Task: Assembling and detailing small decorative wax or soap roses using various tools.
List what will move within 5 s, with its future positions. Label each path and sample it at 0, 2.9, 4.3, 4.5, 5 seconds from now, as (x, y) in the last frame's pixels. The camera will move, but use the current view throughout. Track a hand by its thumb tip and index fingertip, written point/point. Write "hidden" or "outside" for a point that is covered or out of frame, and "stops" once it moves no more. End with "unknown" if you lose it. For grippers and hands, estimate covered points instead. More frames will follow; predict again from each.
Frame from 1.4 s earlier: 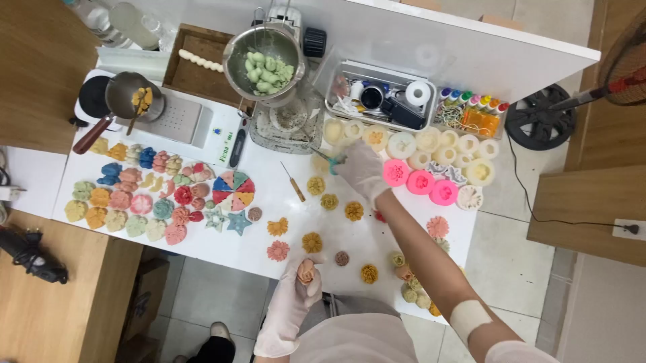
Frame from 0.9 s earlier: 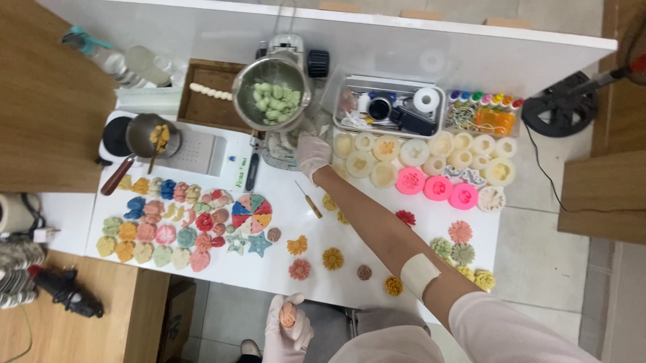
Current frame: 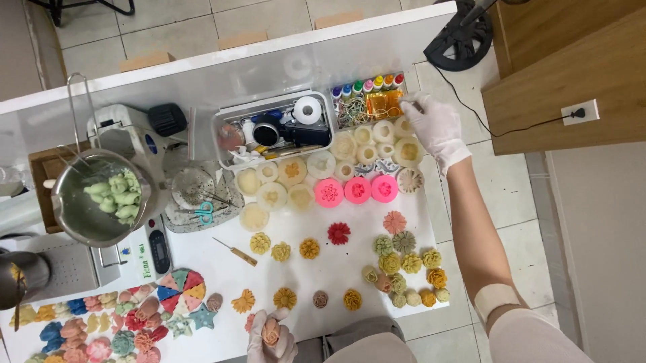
peach wax rose: (271, 331) (275, 307) (289, 334) (284, 344) (278, 350)
left hand: (258, 315)/(285, 314) (262, 291)/(290, 292) (264, 324)/(300, 311) (253, 340)/(299, 326) (240, 344)/(295, 328)
right hand: (405, 104)/(407, 101) (345, 118)/(347, 114) (368, 264)/(359, 262) (363, 304)/(357, 302) outside

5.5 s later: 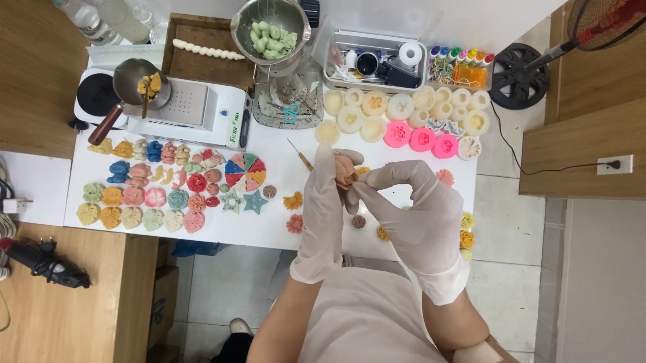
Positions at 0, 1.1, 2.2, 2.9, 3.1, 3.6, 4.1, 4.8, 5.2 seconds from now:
peach wax rose: (344, 171) (294, 167) (315, 167) (316, 168) (296, 167) (247, 162) (230, 162) (288, 161) (296, 172)
wooden-handled awl: (302, 157) (302, 157) (302, 157) (302, 157) (302, 157) (301, 157) (300, 156) (377, 221) (353, 223)
left hand: (319, 148)/(359, 166) (275, 146)/(310, 166) (293, 144)/(331, 162) (297, 145)/(332, 165) (279, 144)/(311, 166) (230, 148)/(257, 146) (209, 143)/(235, 158) (273, 130)/(302, 159) (284, 137)/(311, 167)
right hand: (362, 189)/(379, 180) (290, 183)/(299, 183) (321, 184)/(325, 176) (317, 187)/(325, 178) (344, 180)/(347, 164) (302, 181)/(304, 171) (286, 184)/(294, 172) (375, 205)/(373, 198) (340, 220)/(342, 208)

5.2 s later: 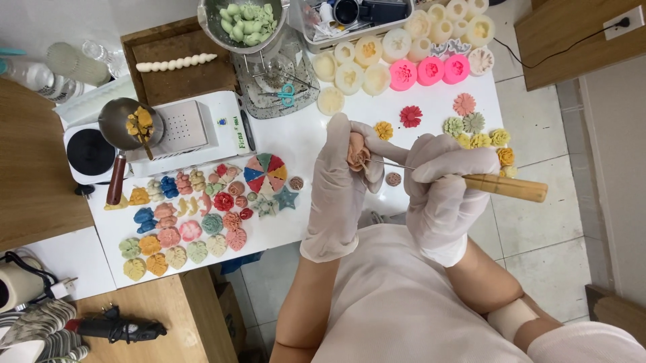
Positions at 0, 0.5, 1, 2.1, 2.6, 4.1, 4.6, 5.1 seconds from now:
peach wax rose: (357, 152) (358, 151) (359, 150) (356, 148) (352, 150) (329, 150) (302, 226) (258, 232)
wooden-handled awl: (469, 180) (454, 187) (453, 187) (431, 195) (412, 195) hidden (327, 133) (328, 129)
left hand: (333, 120)/(369, 142) (335, 120)/(371, 142) (335, 119)/(371, 139) (338, 118)/(364, 141) (334, 121)/(362, 140) (310, 153)/(333, 144) (313, 230)/(296, 214) (261, 230)/(246, 231)
right hand: (453, 183)/(435, 170) (429, 189)/(420, 174) (429, 186)/(421, 171) (401, 180)/(390, 182) (381, 181)/(383, 172) (345, 163)/(346, 163) (326, 152)/(324, 145) (335, 168)/(321, 147)

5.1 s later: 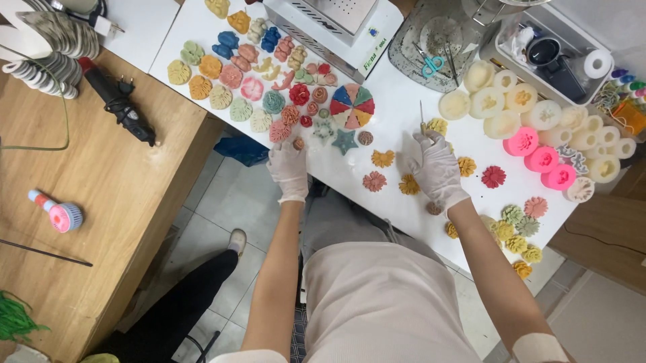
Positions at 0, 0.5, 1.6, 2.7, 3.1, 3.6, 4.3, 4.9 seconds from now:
peach wax rose: (299, 144) (298, 129) (289, 135) (305, 142) stops
wooden-handled awl: (423, 128) (424, 135) (424, 135) (424, 135) (424, 135) (424, 135) (412, 140) outside
peach wax rose: (490, 246) (490, 246) hidden (503, 250) (526, 266) (407, 183) (366, 119) (585, 105)
left hand: (303, 146)/(292, 134) (308, 132)/(293, 121) (309, 147)/(284, 129) outside (526, 340)/(534, 291) (404, 155)/(416, 167) (359, 92)/(377, 99) (604, 41)/(633, 101)
right hand: (410, 160)/(419, 134) (422, 191)/(431, 165) (435, 202)/(449, 178) (491, 249)/(510, 247) (512, 263)/(532, 271) (397, 204)/(428, 167) (400, 159)/(404, 146) outside

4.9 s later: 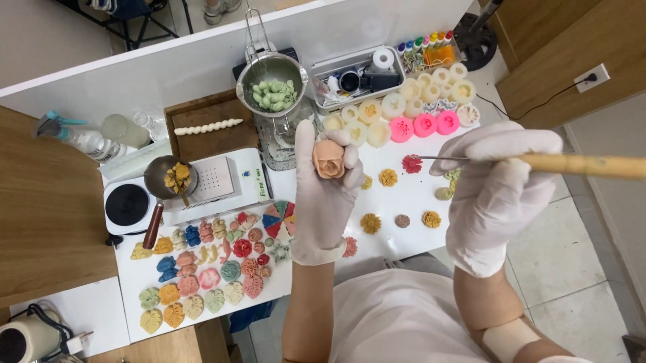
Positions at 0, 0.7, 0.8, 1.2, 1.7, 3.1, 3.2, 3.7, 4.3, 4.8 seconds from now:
wooden-handled awl: (545, 163) (453, 196) (447, 195) (434, 198) (419, 190) (339, 192) (341, 191) (376, 184) (375, 184) (279, 206)
peach wax rose: (329, 158) (368, 149) (367, 150) (367, 150) (358, 156) (301, 172) (304, 171) (344, 169) (343, 181) (246, 190)
left hand: (303, 129)/(342, 140) (330, 122)/(372, 130) (332, 124)/(373, 132) (330, 127)/(370, 133) (327, 135)/(361, 143) (281, 146)/(288, 153) (286, 148)/(292, 154) (324, 149)/(333, 152) (325, 165)/(334, 164) (227, 175)/(239, 172)
right hand: (490, 144)/(464, 146) (427, 185)/(420, 175) (420, 182)/(415, 172) (404, 181)/(403, 172) (380, 175)/(382, 173) (334, 194)/(346, 193) (340, 194)/(352, 193) (377, 183)/(391, 181) (379, 189)/(384, 177) (269, 213)/(268, 203)

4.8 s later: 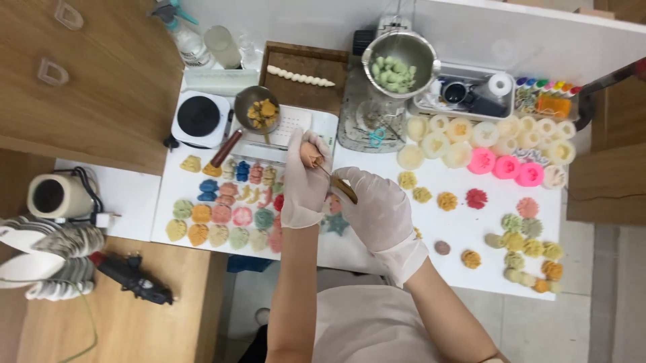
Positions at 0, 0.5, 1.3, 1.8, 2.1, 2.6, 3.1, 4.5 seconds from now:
wooden-handled awl: (338, 184) (267, 133) (252, 114) (244, 120) (268, 119) (287, 139) (292, 145) (293, 145)
peach wax rose: (311, 154) (267, 127) (256, 113) (255, 110) (253, 107) (250, 102) (259, 109) (260, 109)
left hand: (300, 132)/(312, 133) (261, 105)/(264, 119) (251, 86)/(255, 102) (248, 84)/(252, 92) (245, 78)/(250, 89) (236, 74)/(253, 84) (250, 86)/(265, 95) (251, 84)/(266, 95)
right hand: (336, 188)/(338, 177) (255, 132)/(265, 128) (240, 112)/(251, 108) (236, 118)/(247, 114) (256, 117)/(269, 120) (278, 135)/(285, 135) (290, 151)/(293, 141) (294, 143)/(298, 150)

